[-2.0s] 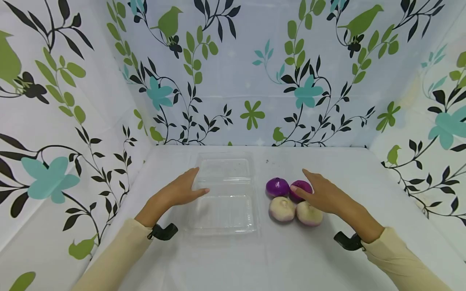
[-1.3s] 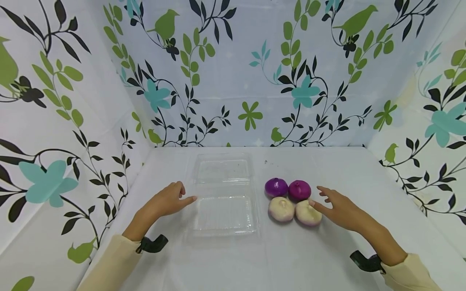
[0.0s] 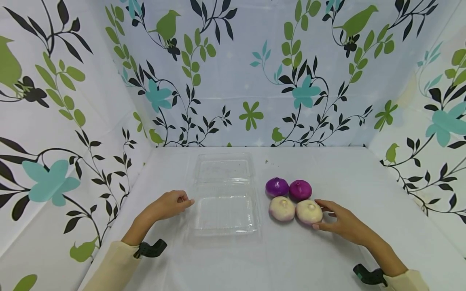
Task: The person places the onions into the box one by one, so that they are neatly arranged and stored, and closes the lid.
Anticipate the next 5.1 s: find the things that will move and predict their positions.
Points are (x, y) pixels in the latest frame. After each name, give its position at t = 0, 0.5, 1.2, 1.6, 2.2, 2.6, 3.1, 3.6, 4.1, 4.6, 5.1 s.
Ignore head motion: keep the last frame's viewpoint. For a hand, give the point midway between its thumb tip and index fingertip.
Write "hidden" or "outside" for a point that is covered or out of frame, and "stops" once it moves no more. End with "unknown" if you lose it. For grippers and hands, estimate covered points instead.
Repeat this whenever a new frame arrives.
white onion with purple base: (309, 213) (309, 212) (310, 212) (310, 206) (286, 191) (265, 191) (241, 191) (228, 200) (219, 203) (213, 204) (209, 202)
right hand: (309, 212) (309, 212) (311, 211) (311, 206) (288, 192) (266, 191) (241, 191) (225, 201) (218, 206) (214, 208) (210, 207)

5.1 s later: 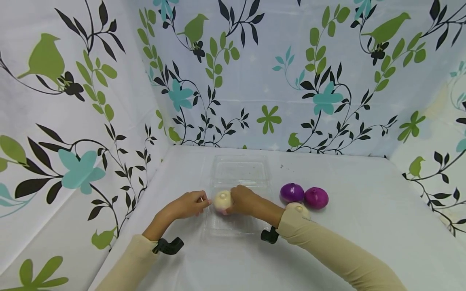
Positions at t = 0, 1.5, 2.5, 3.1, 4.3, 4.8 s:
right hand: (225, 207) (242, 188) (319, 186) (315, 195) stops

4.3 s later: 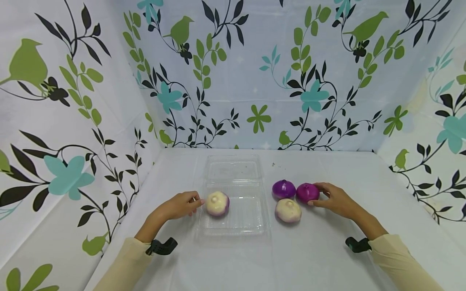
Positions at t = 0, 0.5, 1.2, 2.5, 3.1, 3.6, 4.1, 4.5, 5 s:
magenta onion: (307, 193) (309, 193) (305, 186) (266, 187) (250, 195) (244, 201) stops
right hand: (306, 194) (308, 193) (304, 186) (265, 187) (249, 195) (241, 201) stops

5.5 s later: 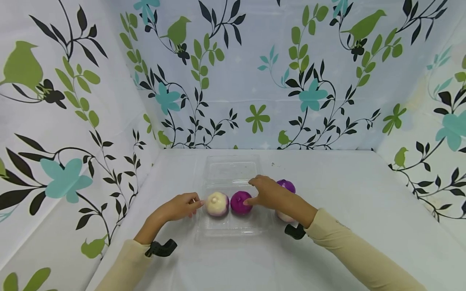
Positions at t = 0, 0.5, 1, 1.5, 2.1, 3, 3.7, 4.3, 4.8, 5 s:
white onion with purple base: (285, 216) (285, 216) (285, 216) (285, 216) (288, 211) (285, 203) (266, 202) (239, 210) (225, 218) (222, 217)
right hand: (244, 194) (271, 179) (291, 197) (292, 210) (289, 211) (288, 204) (267, 203) (241, 210) (226, 217) (223, 217)

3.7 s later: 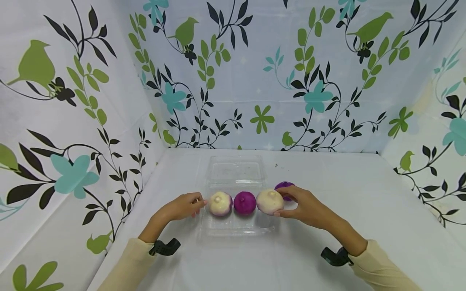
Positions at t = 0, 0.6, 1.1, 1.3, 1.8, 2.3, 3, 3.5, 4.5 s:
white onion with purple base: (270, 202) (244, 209) (229, 216) (226, 216) (220, 215) (216, 215) stops
right hand: (271, 204) (244, 209) (229, 216) (227, 216) (221, 216) (216, 216) (226, 204) (253, 187) (287, 188)

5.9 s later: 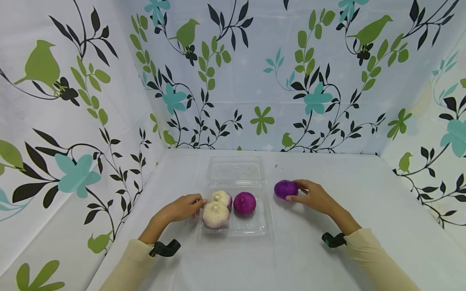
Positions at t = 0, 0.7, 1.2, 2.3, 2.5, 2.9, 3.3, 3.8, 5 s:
dark purple onion: (286, 190) (276, 191) (265, 205) (256, 214) (256, 214) (254, 218) stops
left hand: (201, 205) (202, 206) (201, 206) (201, 205) (202, 205) (198, 191) (199, 169) (203, 167) (203, 154)
right hand: (285, 190) (276, 191) (263, 204) (254, 214) (255, 212) (264, 189) (271, 167) (262, 168) (267, 152)

